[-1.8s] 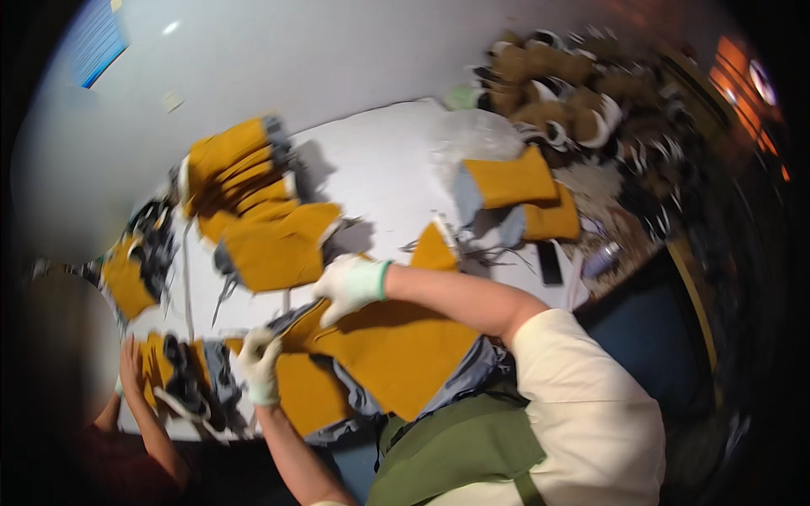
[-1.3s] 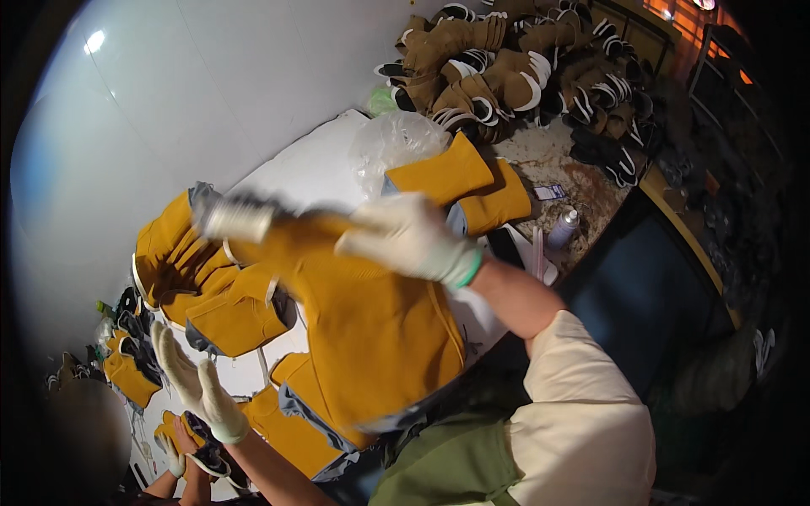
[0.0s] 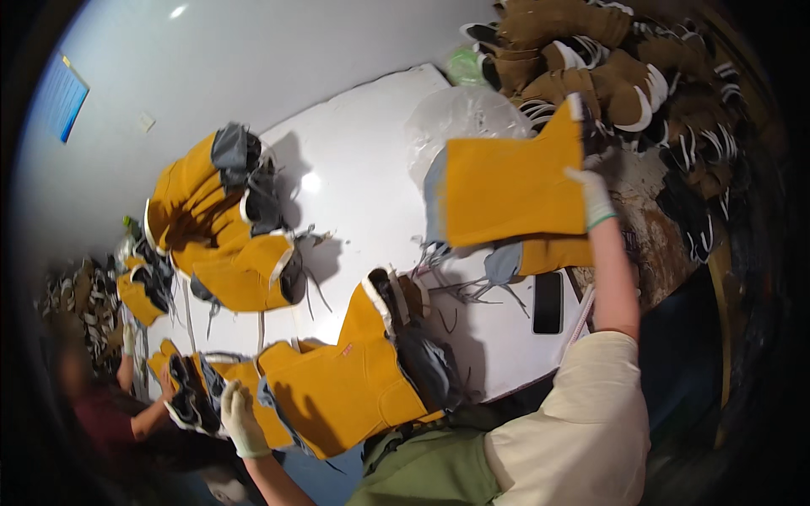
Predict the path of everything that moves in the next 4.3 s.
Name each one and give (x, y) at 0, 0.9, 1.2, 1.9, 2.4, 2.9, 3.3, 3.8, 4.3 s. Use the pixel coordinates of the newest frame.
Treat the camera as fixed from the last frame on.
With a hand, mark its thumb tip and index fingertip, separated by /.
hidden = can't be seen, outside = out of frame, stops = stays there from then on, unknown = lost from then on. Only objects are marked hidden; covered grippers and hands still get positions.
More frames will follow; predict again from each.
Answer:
yellow boot upper with grey cuff: (513, 190) (551, 188) (564, 192) stops
yellow boot upper with grey cuff: (246, 276) (246, 276) (246, 276) (246, 276) (249, 281) (244, 296) (150, 285) (199, 308) (240, 337)
left hand: (234, 394)/(232, 382) (271, 429)/(272, 423) (275, 427)/(273, 423) (255, 389)/(245, 378) (327, 411)/(320, 394) (274, 413)/(266, 403) (225, 396)/(221, 379) (218, 395)/(213, 374) (238, 402)/(237, 364)
right hand: (566, 168)/(559, 171) (571, 172)/(578, 161) (356, 305)/(347, 282) (273, 293)/(266, 272) (271, 271)/(263, 241) (256, 291)/(254, 273) (186, 286)/(194, 262) (249, 369)/(252, 321) (258, 327)/(262, 310)

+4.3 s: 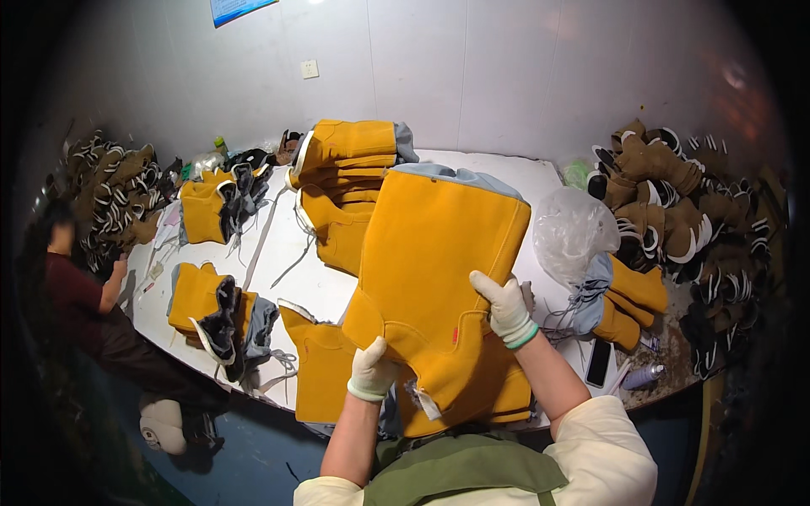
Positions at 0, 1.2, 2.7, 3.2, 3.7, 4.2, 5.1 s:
yellow boot upper with grey cuff: (434, 278) (442, 294) (439, 324) (392, 308) (382, 315) (380, 316) (394, 314)
left hand: (381, 340)/(386, 306) (405, 352)/(406, 327) (376, 325)/(368, 294) (322, 321)/(343, 305) (329, 351)/(348, 328) (348, 364)/(368, 347) (349, 359)/(367, 340)
right hand: (474, 272)/(468, 264) (500, 267)/(478, 260) (507, 289)/(477, 295) (524, 276)/(493, 277) (458, 332)/(463, 325) (485, 297)/(452, 296) (488, 303)/(462, 302)

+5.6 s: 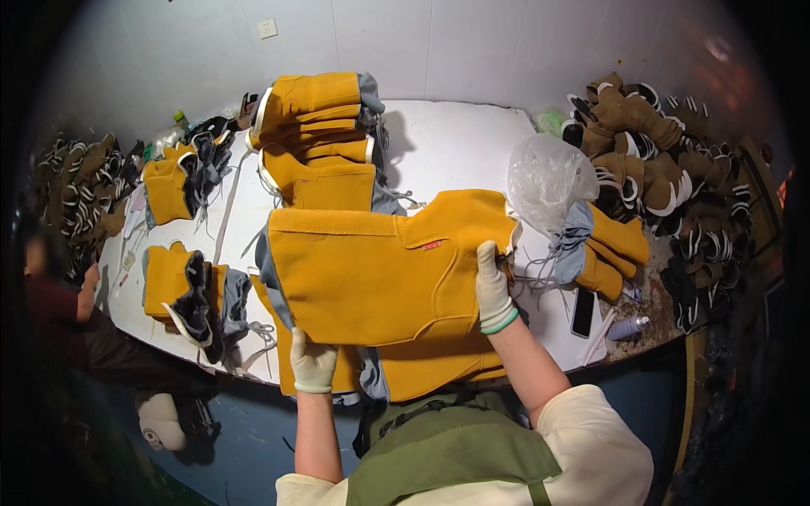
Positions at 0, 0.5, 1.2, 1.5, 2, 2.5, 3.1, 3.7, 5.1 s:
yellow boot upper with grey cuff: (380, 275) (402, 300) (379, 341) (374, 340) (358, 349) (354, 358) (349, 361) (353, 354) (375, 326)
left hand: (292, 331)/(304, 308) (273, 319)/(276, 320) (324, 278)/(297, 230) (293, 280)/(272, 247) (278, 307)/(284, 268) (286, 345)/(268, 294) (286, 322)/(286, 299) (293, 295)/(292, 289) (250, 276)/(232, 224)
right hand: (485, 240)/(467, 232) (441, 211)/(434, 215) (359, 296)/(360, 269) (336, 305)/(330, 269) (330, 322)/(318, 282) (353, 332)/(350, 326) (358, 321)/(356, 319) (351, 320)/(336, 288) (349, 243)/(341, 246)

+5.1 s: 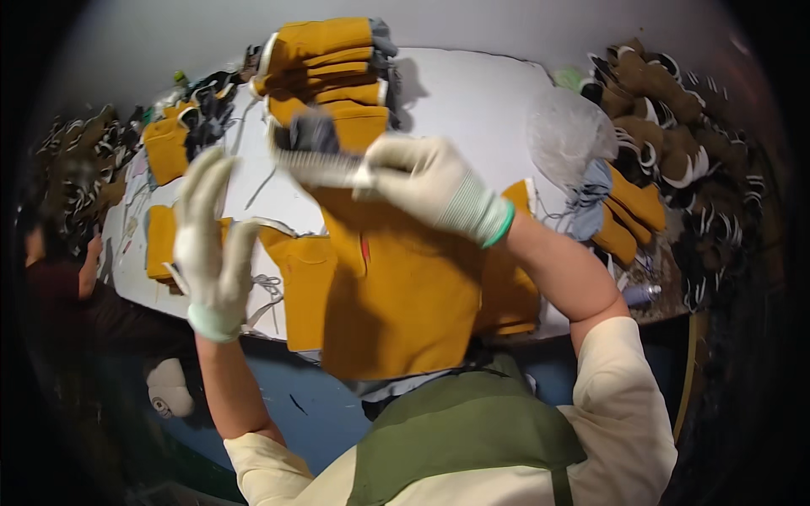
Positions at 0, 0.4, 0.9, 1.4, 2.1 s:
yellow boot upper with grey cuff: (395, 272) (443, 149) (468, 200) (474, 209) (523, 244)
left hand: (253, 215)/(233, 155) (263, 244)/(309, 214) (344, 218)/(339, 205) (346, 234)/(348, 203) (514, 310)/(515, 292)
right hand: (368, 178)/(359, 181) (558, 36)/(550, 32) (566, 113)/(558, 107) (551, 76)/(533, 75) (502, 103)/(495, 70)

